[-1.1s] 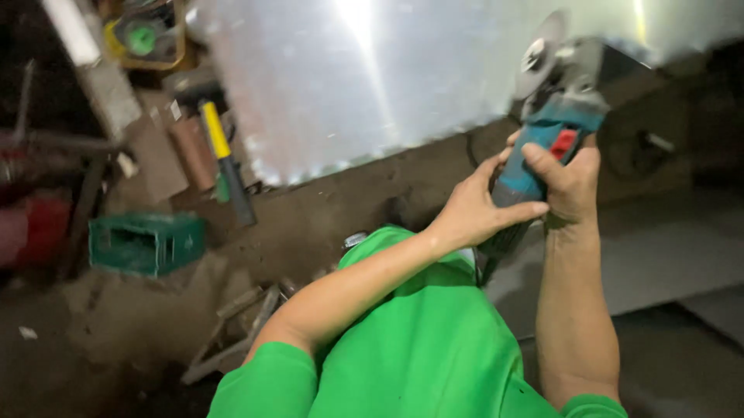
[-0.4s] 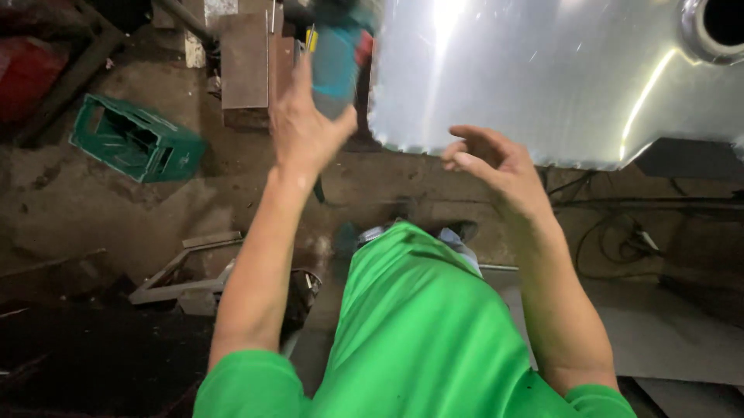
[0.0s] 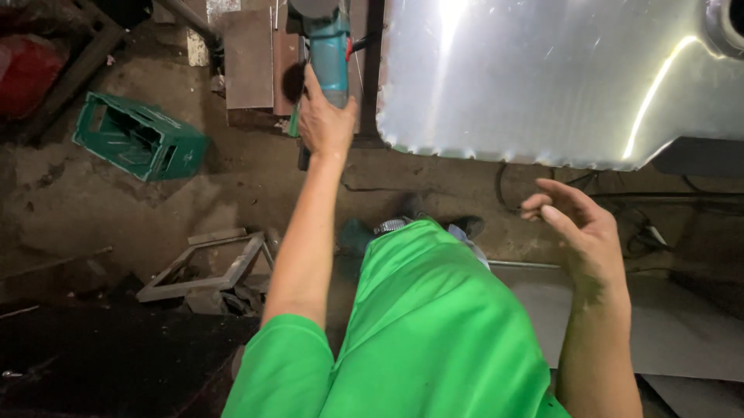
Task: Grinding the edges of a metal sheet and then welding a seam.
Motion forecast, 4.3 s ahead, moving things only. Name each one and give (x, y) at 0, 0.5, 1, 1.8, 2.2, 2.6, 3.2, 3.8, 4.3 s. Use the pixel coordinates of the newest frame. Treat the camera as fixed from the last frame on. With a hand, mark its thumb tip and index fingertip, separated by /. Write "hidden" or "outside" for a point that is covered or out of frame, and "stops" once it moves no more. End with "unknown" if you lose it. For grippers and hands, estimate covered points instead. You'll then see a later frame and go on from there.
teal angle grinder: (327, 52) (334, 76) (326, 82) (322, 80) (322, 80) hidden hidden hidden hidden
small thin metal piece: hidden hidden hidden hidden (371, 97) (695, 158) (681, 138) (679, 139) (662, 141)
left hand: (352, 99)/(302, 63) (348, 127)/(318, 103) (352, 122)/(316, 112) (337, 132)/(315, 123) (386, 118)/(368, 101) (692, 181)/(715, 140) (693, 128)/(683, 123) (678, 141)/(691, 126) (668, 140)/(676, 120)
right hand: (542, 213)/(540, 185) (546, 221)/(543, 192) (543, 224)/(539, 195) (629, 176)/(664, 165) (656, 206)/(669, 187) (650, 217)/(642, 226) (678, 230)/(671, 228) outside outside

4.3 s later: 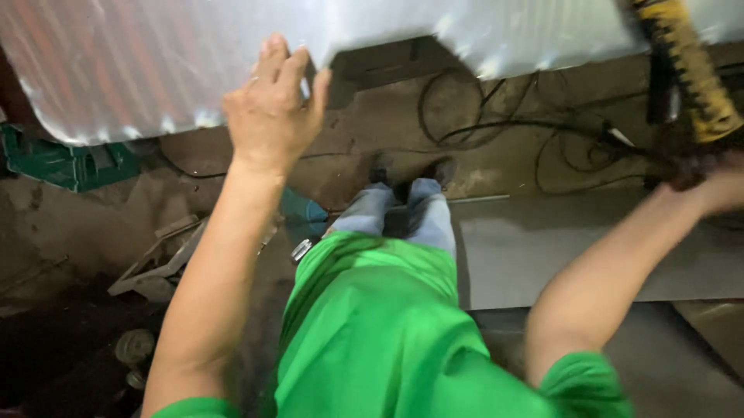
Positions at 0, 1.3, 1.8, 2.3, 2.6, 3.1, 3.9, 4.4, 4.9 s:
black electrode holder with welding rod: (686, 170) (502, 251) (455, 242) (443, 246) stops
left hand: (323, 72)/(302, 49) (326, 57)/(301, 53) (424, 261)/(426, 246) (428, 287)/(426, 264) (422, 285)/(420, 266) (421, 284)/(418, 265) (418, 285)/(415, 266) (419, 288)/(416, 271) (423, 287)/(422, 269)
right hand: outside (481, 284)/(477, 258) (447, 270)/(451, 261) (425, 270)/(430, 262) (424, 272)/(427, 262) stops

